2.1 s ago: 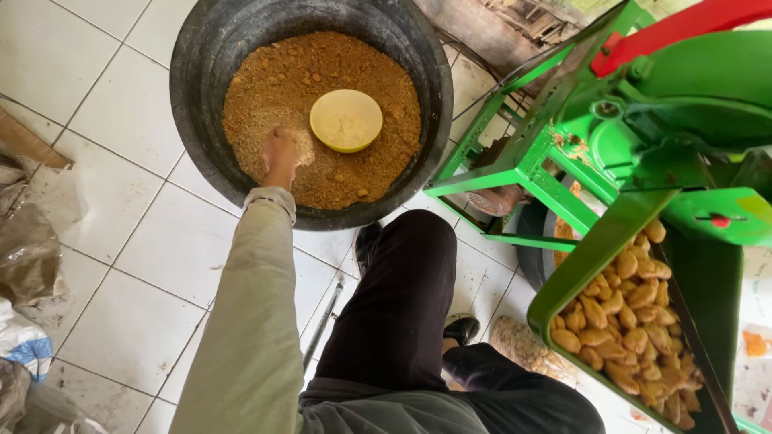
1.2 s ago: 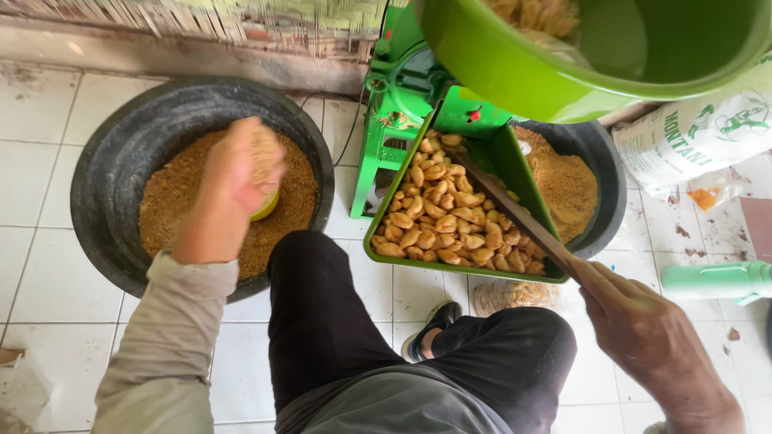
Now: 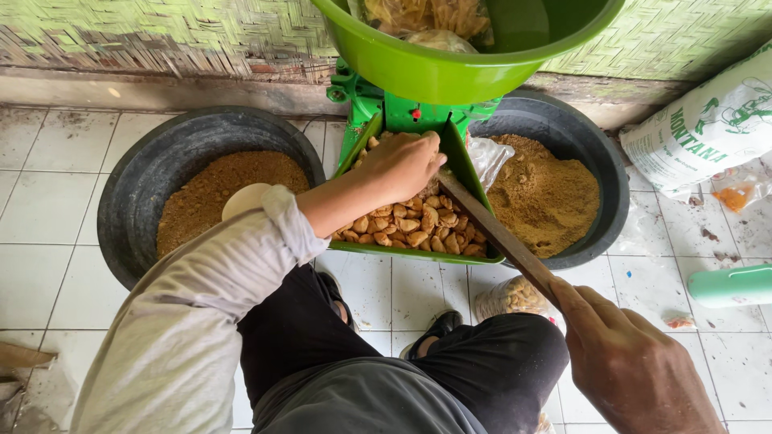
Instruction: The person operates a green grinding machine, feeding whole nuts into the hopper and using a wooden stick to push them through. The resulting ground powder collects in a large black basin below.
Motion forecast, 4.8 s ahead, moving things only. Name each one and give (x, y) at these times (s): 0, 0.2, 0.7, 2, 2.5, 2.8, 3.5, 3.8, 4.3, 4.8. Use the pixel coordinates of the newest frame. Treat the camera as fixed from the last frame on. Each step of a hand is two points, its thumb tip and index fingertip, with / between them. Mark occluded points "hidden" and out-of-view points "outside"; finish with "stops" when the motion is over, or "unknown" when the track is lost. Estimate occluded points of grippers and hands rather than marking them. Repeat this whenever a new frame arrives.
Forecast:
wooden stick: (503, 240) (508, 244) (505, 234) (484, 242) (484, 242) (484, 242) (521, 229) (491, 202) (456, 184) (444, 175)
handful of coarse brown meal: (428, 181) (432, 174) (409, 184) stops
left hand: (448, 155)/(426, 159) (448, 166)/(426, 170) (437, 139)/(411, 152) (354, 95)/(415, 135) (393, 149)/(408, 132) (401, 170)/(405, 152) (385, 171)/(387, 151) stops
right hand: (565, 321)/(558, 276) (562, 328)/(555, 283) (559, 313)/(557, 277) (402, 161)/(405, 131) (410, 162)/(418, 146) (479, 280)/(512, 226) (530, 273)/(582, 266) (494, 243)/(532, 228) (471, 229)/(497, 218) (460, 228)/(481, 215)

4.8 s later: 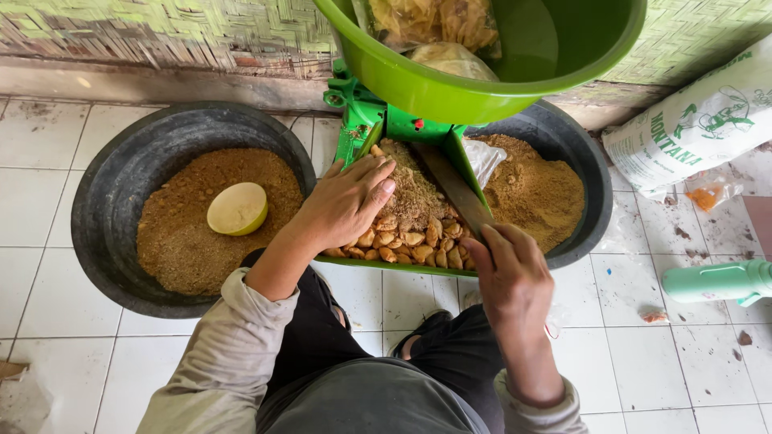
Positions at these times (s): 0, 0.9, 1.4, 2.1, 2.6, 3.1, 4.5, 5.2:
wooden stick: (458, 197) (513, 234) (473, 219) (450, 196) (492, 220) (493, 231) (455, 197) (533, 244)
right hand: (469, 245)/(490, 232) (557, 270)/(584, 269) (486, 274)/(518, 259) (457, 232)/(472, 216) (544, 266)/(554, 255) (534, 258)/(553, 248) (462, 239)/(474, 224) (590, 285)/(599, 277)

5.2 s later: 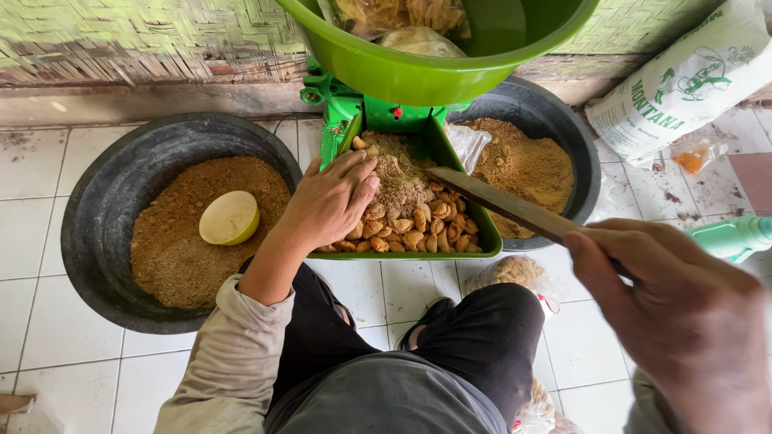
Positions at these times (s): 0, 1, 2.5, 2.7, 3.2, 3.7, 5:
wooden stick: (516, 213) (461, 199) (441, 178) (436, 176) (437, 176) (524, 218) (457, 189)
right hand: (578, 250)/(586, 242) (492, 249)/(503, 242) (459, 225)/(468, 214) (451, 224)/(459, 207) (454, 221)/(462, 204) (591, 252)/(597, 240) (492, 236)/(501, 231)

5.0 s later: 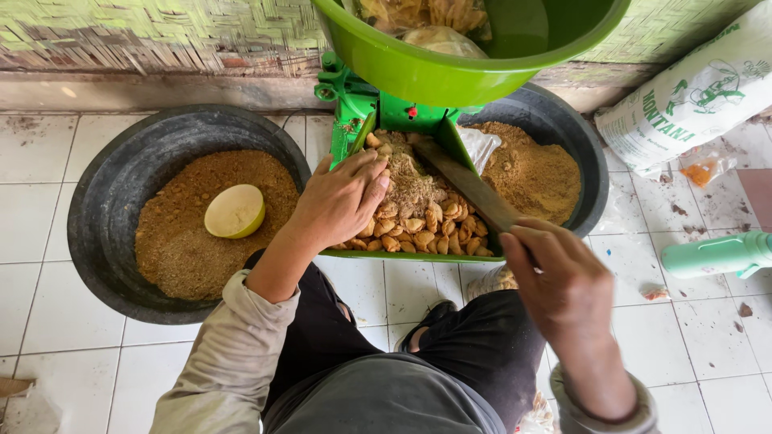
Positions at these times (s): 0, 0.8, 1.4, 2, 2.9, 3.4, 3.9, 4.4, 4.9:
wooden stick: (472, 192) (455, 185) (513, 213) hidden hidden (552, 187) (548, 219) (542, 227) (542, 222)
handful of coarse brown meal: hidden hidden hidden (214, 289) (205, 267) (198, 220) (354, 158) (428, 201) (414, 186)
left hand: (382, 182)/(380, 160) (383, 182)/(381, 161) (267, 164)/(266, 144) (238, 293)/(237, 289) (202, 249)/(216, 252) (186, 198)/(195, 208) (360, 130)/(356, 162) (476, 207)/(452, 204) (405, 154)/(391, 152)
right hand: (505, 240)/(515, 236) (474, 232)/(482, 223) (587, 251)/(593, 253) (407, 269)/(413, 277) (384, 276)/(394, 289) (554, 241)/(548, 261) (666, 292)/(640, 306) (650, 283)/(626, 293) (654, 280)/(629, 288)

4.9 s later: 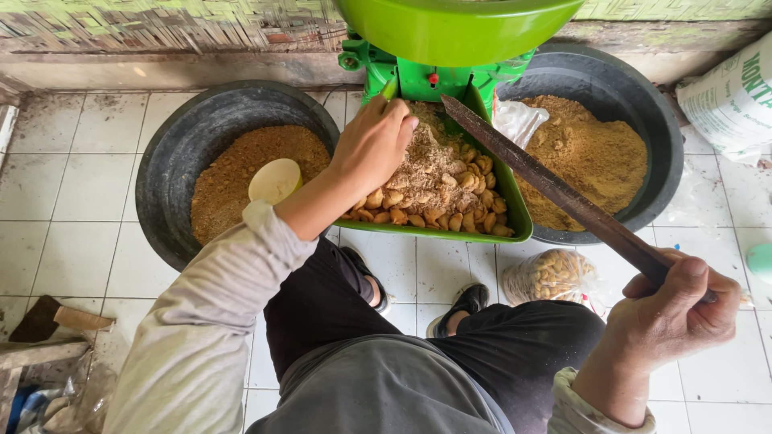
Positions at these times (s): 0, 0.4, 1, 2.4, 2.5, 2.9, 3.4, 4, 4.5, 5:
wooden stick: (564, 197) (562, 201) (564, 197) (491, 175) (491, 175) (491, 175) (491, 175) (476, 167) (553, 207) (537, 201)
handful of coarse brown meal: (416, 154) (414, 153) (414, 155) (424, 171) stops
left hand: (412, 121)/(398, 119) (403, 118)/(393, 121) (480, 175)/(466, 169) (340, 81)/(395, 94) (343, 79)/(401, 105) (339, 78)/(411, 103) (377, 150)/(383, 112) (381, 153)/(382, 122) (376, 142)/(377, 114) (403, 153)/(392, 164)
right hand: (698, 268)/(669, 278) (690, 273)/(659, 280) (695, 274)/(664, 279) (447, 250)/(482, 191) (398, 231)/(409, 156) (403, 151)/(394, 115) (491, 243)/(529, 204) (515, 238)/(541, 220) (632, 274)/(671, 269) (612, 267)/(638, 265)

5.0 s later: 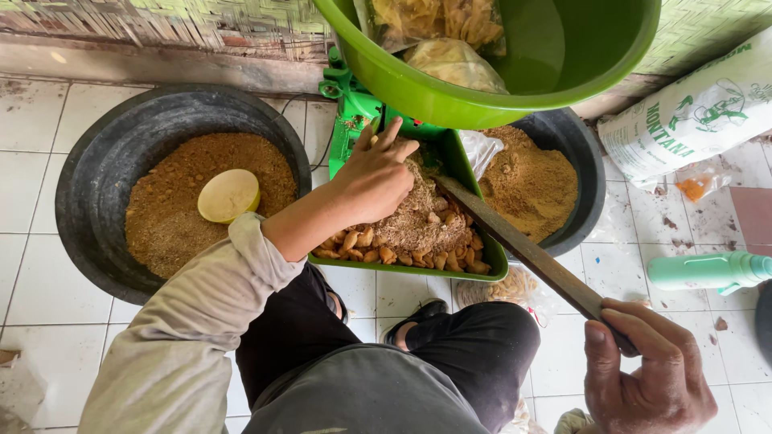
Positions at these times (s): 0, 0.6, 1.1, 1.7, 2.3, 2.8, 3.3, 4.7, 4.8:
wooden stick: (533, 258) (533, 257) (531, 259) (530, 262) (533, 266) (474, 207) (503, 219) (462, 202) (469, 211)
left hand: (394, 190)/(383, 200) (379, 196)/(380, 197) (383, 190)/(388, 186) (370, 180)/(372, 188) (385, 170)/(376, 170) (178, 218)/(175, 215) (172, 389)/(164, 413) (347, 188)/(305, 133) (368, 189)/(324, 131)
right hand: (594, 320)/(614, 319) (593, 324)/(615, 329) (586, 326)/(610, 326) (581, 328)/(603, 330) (579, 326)/(604, 327) (503, 264)/(518, 252) (562, 291)/(577, 287) (501, 268)/(513, 258) (501, 264)/(513, 254)

